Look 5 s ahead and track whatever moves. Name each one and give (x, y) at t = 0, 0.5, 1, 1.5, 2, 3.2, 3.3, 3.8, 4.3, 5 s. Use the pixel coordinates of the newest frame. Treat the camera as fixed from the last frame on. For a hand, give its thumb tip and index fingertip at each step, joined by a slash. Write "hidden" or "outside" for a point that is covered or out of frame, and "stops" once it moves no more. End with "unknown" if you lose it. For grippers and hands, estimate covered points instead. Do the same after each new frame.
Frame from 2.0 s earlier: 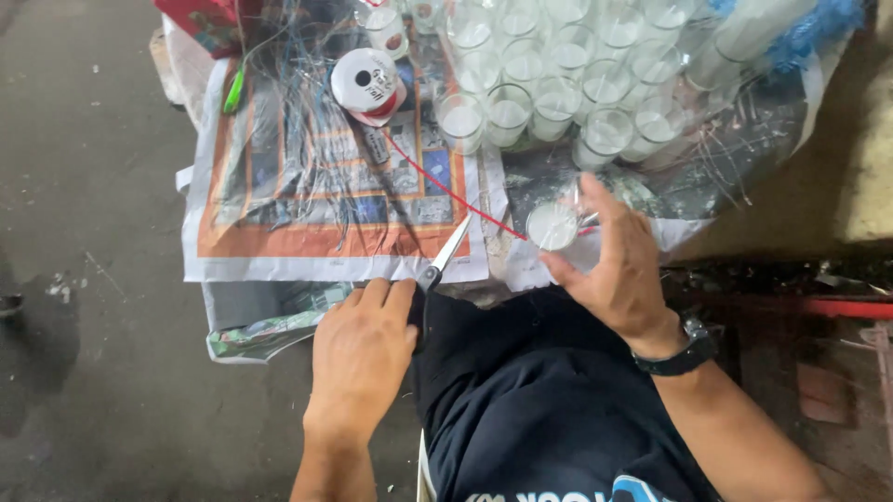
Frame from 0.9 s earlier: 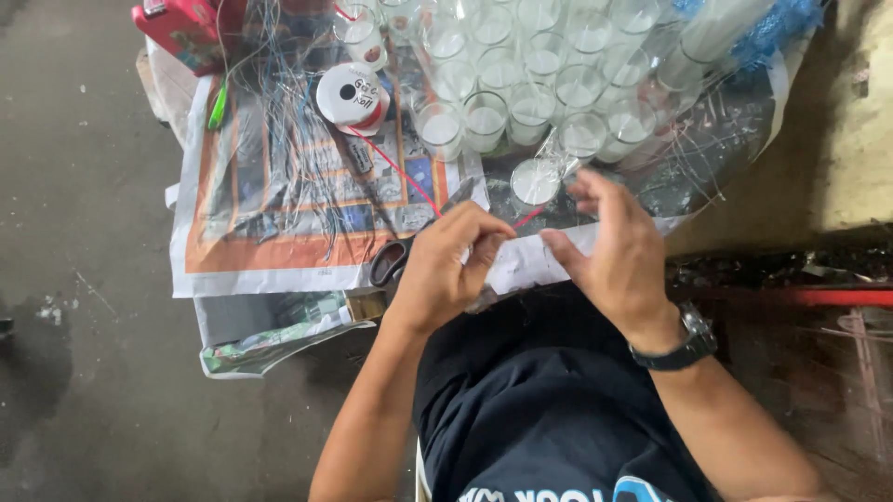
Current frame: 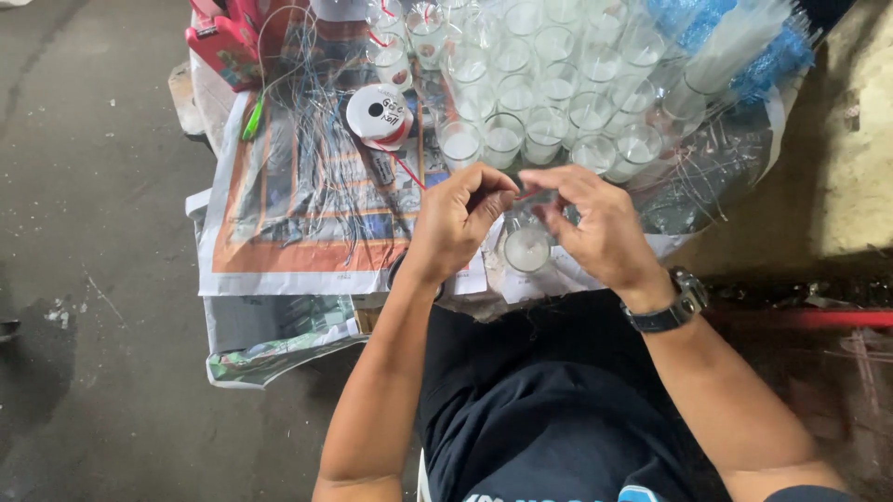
thin red ribbon: (413, 174) (419, 177) (425, 174) (419, 172) (421, 201) (420, 190) (423, 190) (418, 192) (418, 189) (415, 197)
left hand: (509, 192)/(514, 189) (508, 212)/(503, 214) (505, 208)/(498, 212) (518, 218)/(512, 217) (532, 261)/(533, 257) (533, 223)/(522, 213) (536, 224)/(532, 222) (527, 227)/(533, 235) (514, 243)/(509, 243) (518, 272)/(505, 271)
right hand: (536, 204)/(525, 179) (558, 214)/(548, 214) (580, 215)/(553, 198) (547, 231)/(548, 225) (539, 263)/(548, 263) (544, 233)/(545, 231) (545, 232)/(546, 232) (556, 228)/(546, 228) (544, 233)/(550, 234) (522, 243)/(542, 216)

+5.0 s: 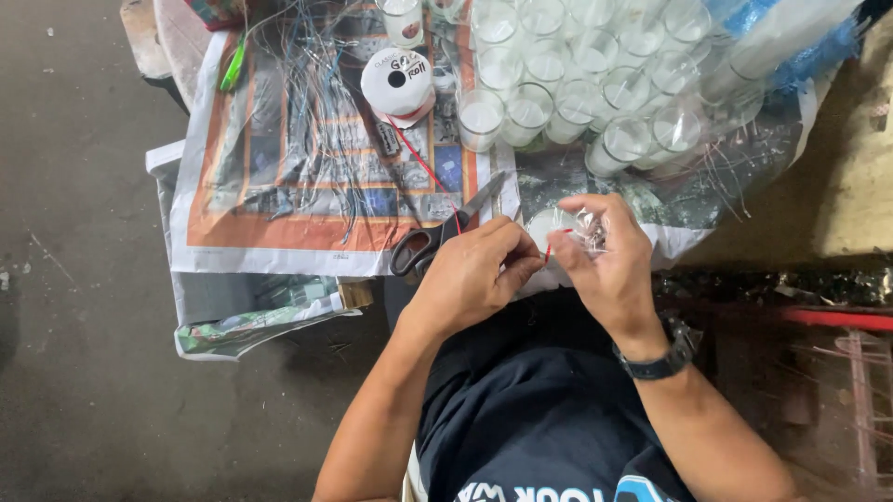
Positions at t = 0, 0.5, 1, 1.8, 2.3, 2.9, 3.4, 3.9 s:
black-handled scissors: (446, 230) (446, 230) (446, 230) (456, 233) (504, 367) (547, 306) (554, 289) (470, 228)
glass candle in clear wrap: (554, 231) (547, 229) (540, 224) (558, 214) stops
thin red ribbon: (430, 173) (431, 190) (464, 231) (478, 249) (478, 249) (488, 201) (476, 193) (439, 168)
left hand: (540, 264)/(525, 261) (537, 275)/(510, 293) (448, 236)/(440, 225) (427, 268)/(421, 247) (496, 418)/(514, 378) (551, 357)/(545, 321) (563, 342)/(556, 294) (434, 276)/(442, 212)
right hand: (549, 233)/(569, 203) (544, 208)/(558, 214) (541, 221)/(568, 190) (561, 241)/(598, 157) (573, 238)/(597, 190) (590, 240)/(589, 237) (588, 237)/(587, 232) (562, 184)/(550, 153)

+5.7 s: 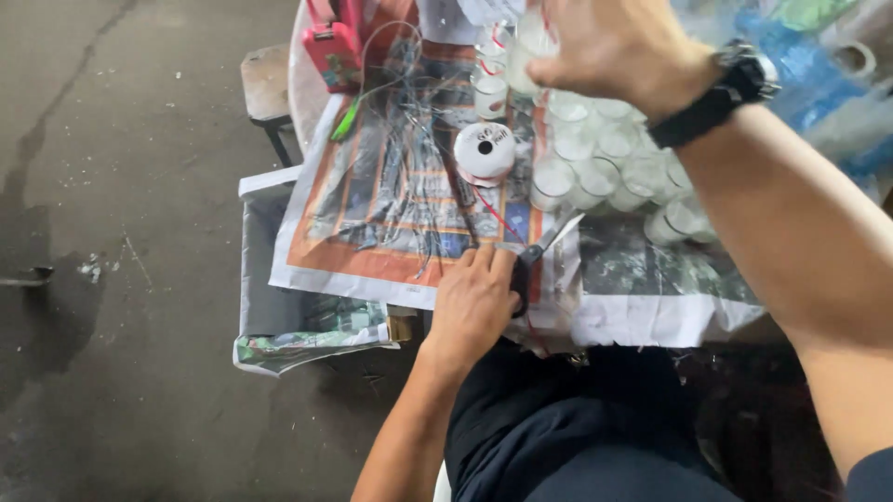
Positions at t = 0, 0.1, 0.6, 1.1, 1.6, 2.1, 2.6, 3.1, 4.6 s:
black-handled scissors: (530, 257) (531, 254) (529, 257) (549, 262) stops
glass candle in clear wrap: (530, 63) (523, 82) (525, 95) (534, 93) stops
glass candle in clear wrap: (553, 183) (553, 183) (553, 183) (547, 185) (632, 288) (644, 280) stops
thin silver string: hidden hidden hidden hidden hidden hidden hidden (442, 128) (452, 43)
left hand: (508, 296)/(504, 274) (507, 293)/(504, 272) (502, 286)/(503, 274) (524, 294)/(518, 270) (395, 192)/(398, 194) (441, 135)/(446, 141) (449, 135)/(454, 140) (451, 122)/(445, 121) (457, 11)/(445, 25)
right hand: (539, 66)/(570, 40) (523, 89)/(541, 49) (507, 90)/(523, 58) (579, 160)/(570, 156) (656, 273)/(660, 277) (737, 372)/(734, 343) (723, 363)/(719, 336) (724, 365)/(715, 340) (747, 357)/(741, 340)

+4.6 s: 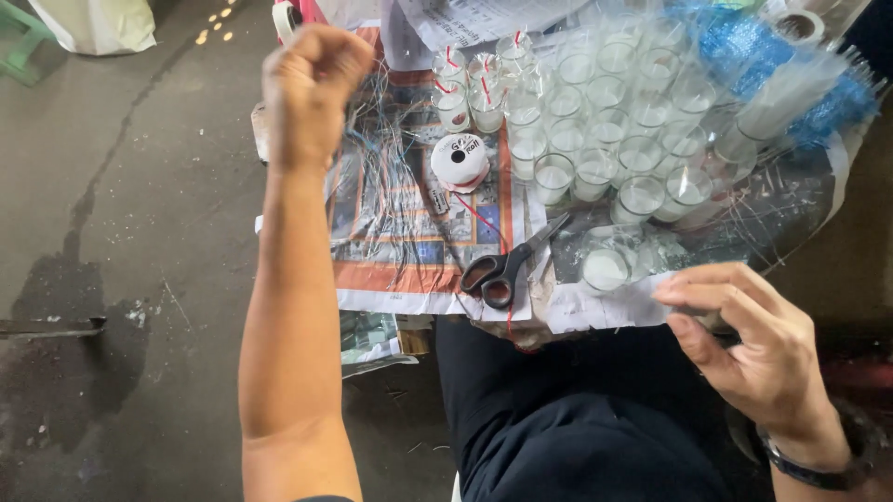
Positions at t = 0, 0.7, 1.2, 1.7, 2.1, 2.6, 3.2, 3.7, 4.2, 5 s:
thin silver string: (374, 70) (318, 45) (388, 73) (326, 71) (370, 84) (485, 126) (525, 252) (580, 266) (596, 257) (595, 249)
left hand: (371, 43)/(366, 55) (304, 7)/(307, 18) (366, 53)/(369, 60) (260, 76)/(261, 88) (366, 81)/(368, 85) (469, 145)/(499, 170) (519, 249)/(528, 243) (593, 272)/(588, 234) (598, 259)/(595, 257) (602, 259)/(594, 262)
right hand: (670, 316)/(665, 302) (598, 322)/(588, 301) (400, 95)/(400, 24) (429, 85)/(410, 89) (350, 127)/(370, 138) (495, 103)/(506, 119) (604, 295)/(637, 216) (604, 286)/(604, 229) (608, 259)/(607, 241) (613, 257)/(600, 235)

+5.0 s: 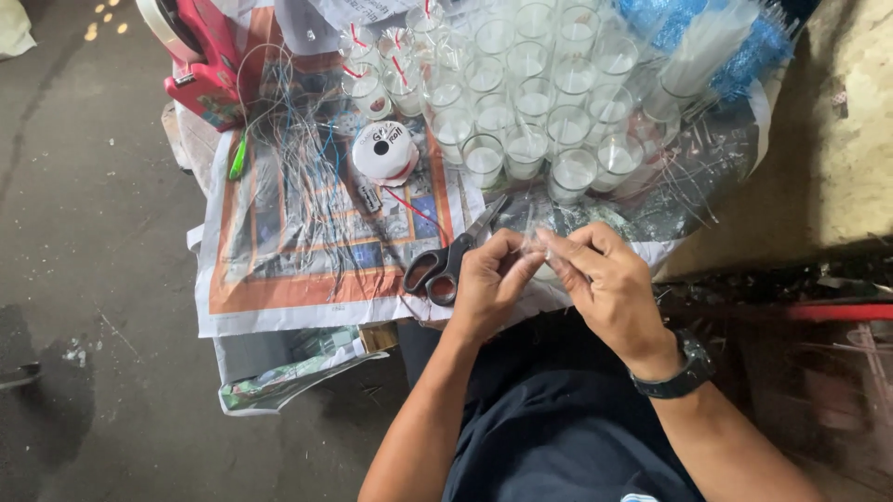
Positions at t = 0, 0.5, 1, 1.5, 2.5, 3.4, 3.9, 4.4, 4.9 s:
glass candle in clear wrap: (544, 259) (554, 265) (548, 266) (588, 320) (551, 319) (538, 326) (557, 290) (540, 347) (565, 246)
thin silver string: (534, 245) (551, 252) (540, 249) (531, 264) (533, 284) (548, 289) (574, 275) (600, 293) (598, 271)
left hand: (543, 254)/(536, 257) (549, 257)/(542, 255) (537, 255)/(537, 248) (482, 222)/(475, 226) (527, 255)/(515, 264) (555, 267)/(540, 272) (530, 279)/(531, 290) (574, 330)/(566, 338) (576, 293)/(582, 295)
right hand: (552, 252)/(537, 231) (555, 246)/(548, 236) (543, 259)/(536, 235) (593, 306)/(578, 299) (542, 310)/(542, 301) (540, 310)/(533, 313) (597, 261)/(581, 272) (586, 303)/(577, 317) (629, 240)/(615, 242)

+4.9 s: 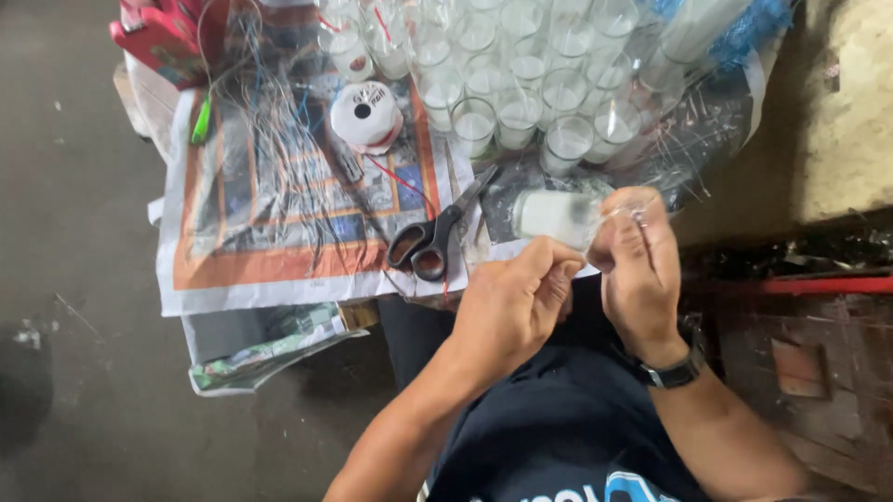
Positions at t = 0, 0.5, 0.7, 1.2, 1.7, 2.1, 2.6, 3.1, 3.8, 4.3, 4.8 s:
glass candle in clear wrap: (557, 219) (593, 194) (583, 181) (569, 189) (556, 180) (567, 179) (569, 172) (583, 163) (528, 195) (503, 206) (519, 203)
thin silver string: (593, 244) (605, 256) (607, 252) (605, 243) (587, 218) (574, 227) (585, 236) (577, 220) (540, 231) hidden hidden
left hand: (571, 267)/(577, 269) (577, 282)/(577, 282) (582, 285)/(586, 291) (600, 277)/(588, 273) (545, 264)/(526, 219) (556, 242)/(550, 243) (571, 257)/(573, 252) (557, 240)/(556, 227) (531, 245)/(537, 250) (488, 216)/(497, 230) (501, 200)/(508, 214)
right hand: (625, 212)/(609, 215) (647, 198)/(626, 185) (632, 196)/(618, 228) (619, 201)/(623, 226) (602, 212)/(599, 220) (580, 222)/(580, 220) (605, 217)/(606, 219) (608, 206)/(608, 206) (560, 206)/(555, 209) (589, 224)/(583, 201) (640, 278)/(630, 272)

